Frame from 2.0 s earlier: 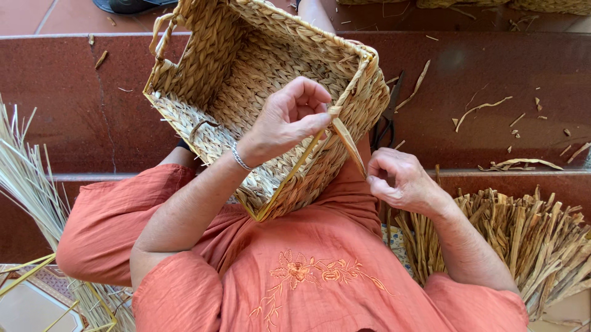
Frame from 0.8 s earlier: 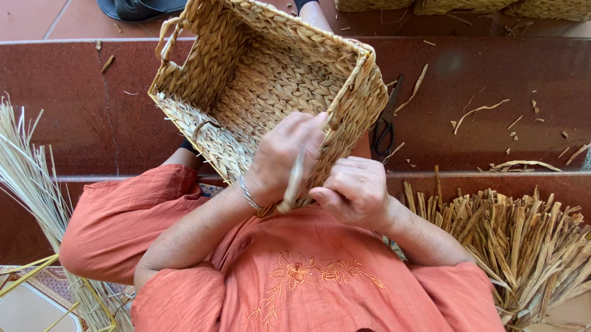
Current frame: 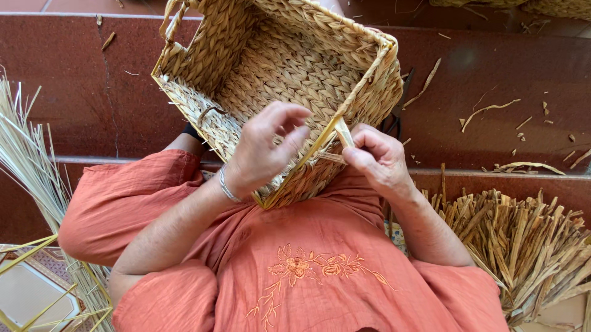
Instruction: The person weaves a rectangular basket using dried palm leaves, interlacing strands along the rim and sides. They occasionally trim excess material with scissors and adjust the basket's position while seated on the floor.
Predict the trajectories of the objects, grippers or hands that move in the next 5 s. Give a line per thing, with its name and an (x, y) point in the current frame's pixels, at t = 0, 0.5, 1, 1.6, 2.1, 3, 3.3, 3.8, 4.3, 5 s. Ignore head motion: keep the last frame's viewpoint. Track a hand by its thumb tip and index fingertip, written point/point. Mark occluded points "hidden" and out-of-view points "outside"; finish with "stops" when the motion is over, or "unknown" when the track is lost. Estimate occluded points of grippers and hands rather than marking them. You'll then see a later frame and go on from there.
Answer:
short pale leaf strand: (345, 138) (338, 140) (296, 124) (325, 142) (329, 129) (322, 150) (320, 138) (321, 142) (319, 150) (316, 147)
left hand: (308, 132)/(309, 111) (333, 153)/(339, 126) (315, 130)/(316, 138) (343, 169)/(334, 109) (311, 150)/(310, 149) (334, 161)/(332, 122) (315, 146)/(311, 138) (312, 148)/(318, 141) (329, 161)/(328, 127) (309, 149)/(302, 148)
right hand: (347, 152)/(353, 158) (333, 175)/(348, 180) (339, 124)/(345, 106) (341, 118)/(333, 114) (334, 120)/(339, 110) (335, 119)/(343, 106) (335, 122)/(344, 108) (337, 118)/(346, 107) stops

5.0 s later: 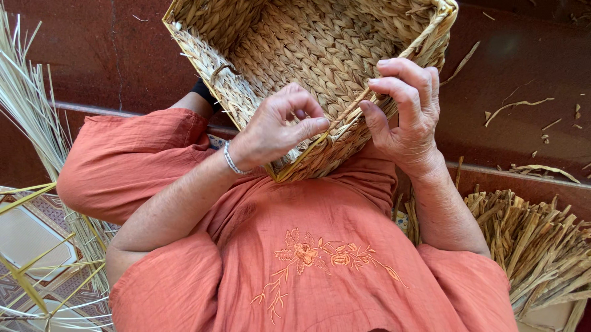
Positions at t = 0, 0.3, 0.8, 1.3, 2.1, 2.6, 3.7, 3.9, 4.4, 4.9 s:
rectangular woven basket: (307, 57) (305, 58) (308, 61) (301, 72) (303, 60) (314, 69) (311, 77) (324, 91) (320, 78) (330, 84)
long leaf strand with dark end: hidden hidden hidden hidden hidden hidden (370, 237) (391, 224) (353, 194) (355, 185)
left hand: (325, 126)/(318, 124) (338, 151)/(339, 125) (325, 141)/(321, 132) (308, 146)/(301, 142) (313, 109)/(304, 111) (266, 113)/(257, 116) (242, 110)/(235, 113) (260, 123)/(253, 117) (263, 127)/(260, 116) (277, 128)/(281, 121)
right hand: (360, 98)/(376, 83) (357, 98)/(373, 84) (356, 101)/(373, 85) (405, 110)/(424, 92) (383, 81)/(410, 54) (373, 160)/(375, 154) (368, 228)/(371, 232) (388, 216)/(394, 219) (320, 181)/(337, 180) (314, 168)/(333, 160)

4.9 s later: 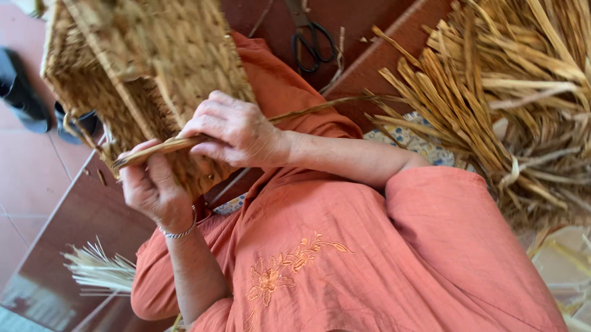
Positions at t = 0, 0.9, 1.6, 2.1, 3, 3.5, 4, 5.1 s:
rectangular woven basket: (148, 83) (57, 56) (49, 54) (43, 52) (47, 52) (48, 54) (79, 73) (145, 96)
long leaf strand with dark end: (268, 121) (127, 70) (125, 70) (176, 83) (126, 75) (133, 78) outside (301, 107)
left hand: (155, 151)/(155, 143) (148, 84)/(126, 75) (142, 85)/(119, 74) (145, 83)/(120, 81) (143, 85)/(119, 72) (143, 84)/(120, 74) (156, 100)/(136, 95) (166, 142)/(162, 142)
right hand: (194, 149)/(189, 131) (140, 67)/(112, 57) (135, 66)/(122, 66) (165, 55)/(160, 55) (139, 64)/(120, 59) (145, 67)/(131, 66) outside outside

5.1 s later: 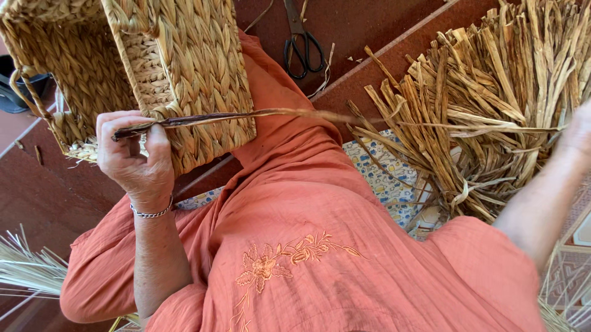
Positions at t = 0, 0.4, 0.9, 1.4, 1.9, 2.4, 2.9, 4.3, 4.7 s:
rectangular woven basket: (139, 74) (145, 74) (144, 72) (143, 73) (117, 51) (86, 26) (89, 27) (100, 17) (154, 25)
long leaf strand with dark end: (291, 113) (308, 119) (301, 113) (280, 117) (255, 120) (306, 49) (298, 40) outside outside
left hand: (151, 124)/(147, 123) (148, 127)/(147, 127) (151, 127)/(147, 127) (148, 125)/(146, 126) (141, 90)/(143, 89) (141, 77)/(134, 64) (150, 78)/(143, 70) (161, 80)/(149, 62) (162, 106)/(151, 96)
right hand: (574, 91)/(571, 95) (397, 114)/(399, 116) (528, 92)/(523, 92) (332, 109)/(319, 119) (292, 112)/(269, 130) (321, 18)/(306, 23) (243, 43)/(233, 29) outside (359, 16)/(365, 20)

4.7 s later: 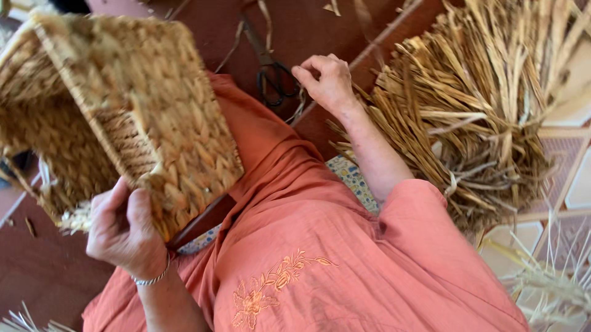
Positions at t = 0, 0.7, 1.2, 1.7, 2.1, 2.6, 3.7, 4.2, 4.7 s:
long leaf strand with dark end: (310, 4) outside stops
tied bundle of pale dried leaves: hidden hidden hidden (532, 93) (563, 88) (568, 94) (538, 144) (544, 149) (539, 150)
left hand: (139, 189)/(127, 183) (129, 200)/(127, 196) (128, 204)/(126, 198) (127, 203)/(124, 198) (120, 200)/(114, 195) (135, 193)/(132, 193) (128, 208)/(124, 201) stops
right hand: (299, 67)/(306, 68) (435, 87)/(447, 81) (448, 92)/(452, 87) (493, 60)/(520, 60) (532, 73)/outside (546, 95)/(558, 91) (458, 115)/(470, 107) (445, 103)/(454, 99) (423, 114)/(429, 114)

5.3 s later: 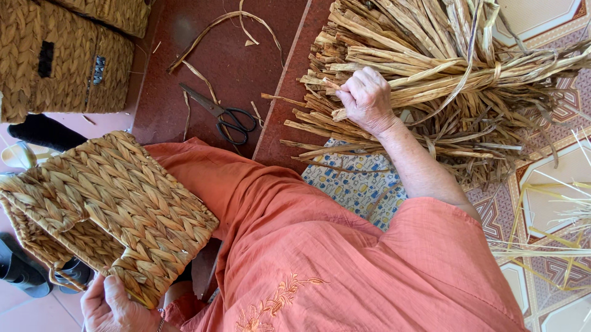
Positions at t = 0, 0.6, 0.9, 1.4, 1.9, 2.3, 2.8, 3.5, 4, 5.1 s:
rectangular woven basket: (106, 214) (107, 211) (95, 212) (107, 213) (107, 213) (107, 213) (107, 213) (107, 213) (107, 213) (83, 195)
tied bundle of pale dried leaves: (457, 78) (345, 47) stops
long pale leaf strand: (406, 83) (277, 109) (191, 131) (93, 192) (81, 205) (86, 203) (91, 197) (50, 196) (25, 207) (30, 247)
black scissors: (223, 114) (223, 114) (223, 114) (223, 114) (216, 99) (208, 101) (191, 115) (204, 108) (201, 93) outside
left hand: (111, 280)/(107, 277) (109, 275)/(85, 275) (116, 273)/(93, 267) (44, 327)/(53, 326) outside outside outside outside outside (54, 245)/(27, 252)
right hand: (337, 92)/(348, 95) (173, 175)/(176, 172) (134, 260)/(131, 250) (155, 135)/(154, 134) (207, 123)/(202, 100) (200, 116)/(201, 92) (176, 100)/(173, 124) (196, 106)/(194, 117) (192, 109)/(201, 91) (36, 239)/(10, 248)

